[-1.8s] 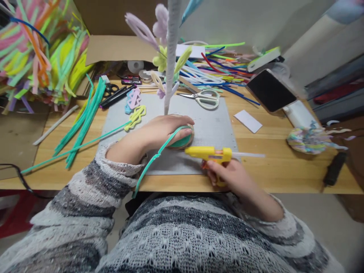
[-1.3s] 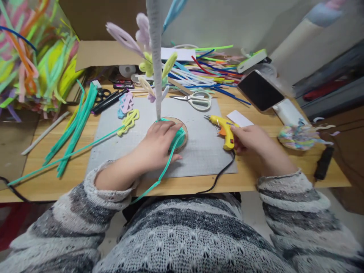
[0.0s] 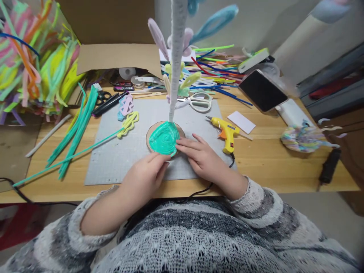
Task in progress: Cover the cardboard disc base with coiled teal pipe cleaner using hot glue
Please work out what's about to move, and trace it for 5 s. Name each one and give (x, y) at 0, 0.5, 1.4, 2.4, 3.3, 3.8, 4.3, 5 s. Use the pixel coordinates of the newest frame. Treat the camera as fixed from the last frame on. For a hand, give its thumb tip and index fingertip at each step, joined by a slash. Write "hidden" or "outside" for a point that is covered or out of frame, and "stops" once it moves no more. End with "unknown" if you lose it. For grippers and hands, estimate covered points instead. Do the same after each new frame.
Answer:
round disc base with teal coil and flower stem: (165, 140) (165, 140) (165, 140) (165, 140) (170, 139) (175, 134) stops
teal pipe cleaner: (172, 155) (173, 157) (171, 156) (170, 157) (163, 162) (184, 148) (187, 149) (188, 154)
left hand: (167, 165)/(173, 160) (166, 169)/(172, 164) (158, 168)/(166, 161) (156, 165)/(168, 157) (155, 167)/(158, 135) (171, 160)/(183, 151) (179, 164)/(190, 158) (178, 174)/(189, 165)
right hand: (189, 155)/(172, 149) (191, 155)/(172, 152) (186, 154)/(171, 153) (186, 158)/(172, 157) (195, 160)/(192, 131) (201, 145)/(188, 133) (202, 145)/(188, 136) (191, 140)/(188, 140)

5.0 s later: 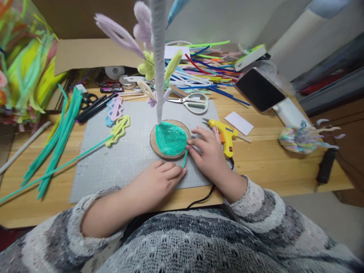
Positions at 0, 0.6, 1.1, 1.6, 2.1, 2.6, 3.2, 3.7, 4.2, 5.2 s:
teal pipe cleaner: (185, 159) (172, 160) (175, 162) (172, 159) (166, 157) (166, 157) (173, 156) stops
left hand: (175, 184)/(186, 173) (156, 166)/(165, 169) (166, 170)/(169, 170) (162, 162)/(163, 163) (159, 157)/(155, 159) (158, 153)/(156, 153) (163, 154)/(170, 153) (166, 162)/(179, 157) (161, 157)/(174, 159) (161, 157)/(175, 159)
right hand: (188, 146)/(185, 146) (185, 148)/(186, 146) (185, 148)/(187, 146) (182, 149)/(187, 146) (184, 149)/(187, 147) (183, 149)/(187, 146) (183, 150)/(186, 147) (184, 150)/(186, 147) (195, 143)/(189, 141) (198, 156)/(187, 150)

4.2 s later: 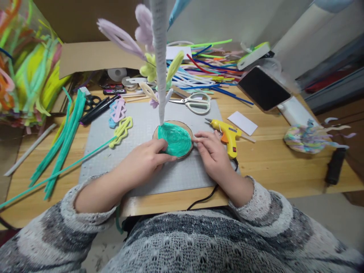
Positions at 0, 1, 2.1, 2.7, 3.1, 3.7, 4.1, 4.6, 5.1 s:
teal pipe cleaner: (175, 155) (174, 156) (164, 156) (159, 150) (156, 151) (156, 151) (156, 153) stops
left hand: (164, 158)/(177, 159) (164, 158)/(178, 160) (162, 155)/(164, 154) (166, 153)/(158, 125) (165, 153)/(158, 129) (165, 153)/(157, 132) (167, 154)/(156, 133) (168, 158)/(155, 138) (165, 157)/(154, 143)
right hand: (198, 144)/(192, 142) (201, 157)/(190, 151) (182, 165)/(170, 156) (190, 162)/(175, 150) (194, 145)/(193, 143) (205, 137)/(202, 137) (197, 152)/(189, 132) (195, 155)/(187, 126) (193, 164)/(187, 131)

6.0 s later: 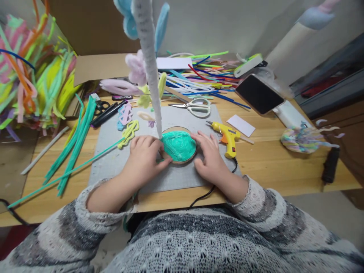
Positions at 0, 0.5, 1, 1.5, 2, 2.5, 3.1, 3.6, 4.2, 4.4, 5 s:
round disc base with teal coil and flower stem: (178, 146) (178, 146) (178, 146) (178, 146) (178, 146) (178, 146) (177, 146) (178, 136) stops
teal pipe cleaner: (160, 159) (160, 158) (160, 158) (160, 158) (160, 158) (160, 158) (138, 190) (167, 159) (175, 158) (172, 157) (179, 154)
left hand: (169, 158)/(162, 151) (169, 159)/(162, 153) (169, 158)/(162, 153) (169, 158)/(162, 153) (169, 158)/(162, 153) (169, 158)/(162, 153) (170, 158)/(161, 141) (170, 159)/(161, 143) (172, 162)/(180, 158) (171, 161)/(176, 158) (175, 160)/(173, 161)
right hand: (199, 160)/(189, 137) (202, 151)/(197, 132) (200, 150)/(198, 134) (194, 149)/(200, 145) (197, 146)/(196, 145) (197, 145)/(201, 146) (188, 169)/(190, 153) (191, 146)/(186, 123) (222, 147)/(230, 151) (231, 147)/(234, 145) (221, 136)/(223, 138)

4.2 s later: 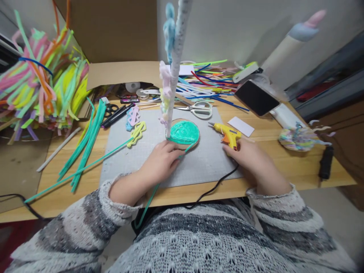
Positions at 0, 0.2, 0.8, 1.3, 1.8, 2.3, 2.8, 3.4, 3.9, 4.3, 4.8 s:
yellow hot glue gun: (230, 134) (231, 134) (229, 128) (222, 132) (222, 132) (222, 132) (222, 132) (237, 126) (234, 137) (222, 140) (218, 138)
teal pipe cleaner: (181, 156) (178, 155) (184, 153) (181, 153) (181, 153) (180, 155) (183, 153) (186, 150) stops
left hand: (178, 159)/(186, 155) (177, 159)/(181, 156) (181, 158)/(179, 159) (180, 156)/(179, 160) (179, 156)/(178, 161) (177, 157)/(176, 163) (178, 159)/(181, 156) (178, 157)/(185, 152) (179, 156)/(186, 152) (181, 160)/(189, 154) (182, 160)/(190, 155)
right hand: (225, 146)/(232, 150) (233, 146)/(236, 144) (224, 135)/(225, 137) (188, 152)/(182, 150) (182, 152)/(181, 156) (183, 153)/(182, 157) (230, 130)/(228, 133) (231, 139)/(237, 134) (222, 146)/(221, 144) (211, 146)/(212, 147) (208, 145)/(212, 149)

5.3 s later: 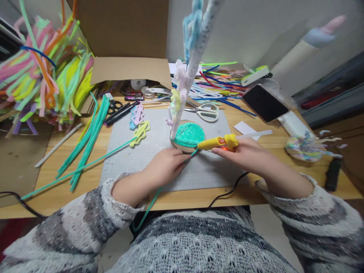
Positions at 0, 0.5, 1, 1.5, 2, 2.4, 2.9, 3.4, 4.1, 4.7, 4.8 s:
yellow hot glue gun: (222, 143) (215, 142) (206, 140) (199, 139) (196, 139) (240, 131) (238, 131) stops
teal pipe cleaner: (192, 155) (191, 155) (190, 157) (190, 157) (189, 156) (190, 155) (185, 151) (182, 151) (179, 153) stops
left hand: (184, 164)/(193, 158) (184, 164)/(192, 160) (184, 165)/(191, 161) (183, 165)/(191, 160) (183, 165)/(191, 160) (183, 160)/(189, 158) (176, 153)/(183, 153) (175, 152)/(180, 153) (175, 153)/(171, 157) (174, 153)/(169, 149) (174, 153)/(169, 150)
right hand: (211, 149)/(214, 152) (205, 149)/(206, 152) (196, 148)/(198, 150) (189, 145)/(192, 147) (187, 145)/(188, 145) (236, 130)/(231, 135) (230, 129)/(235, 144) (187, 158)/(195, 121) (186, 160)/(186, 124) (190, 159)/(187, 133) (196, 149)/(189, 147)

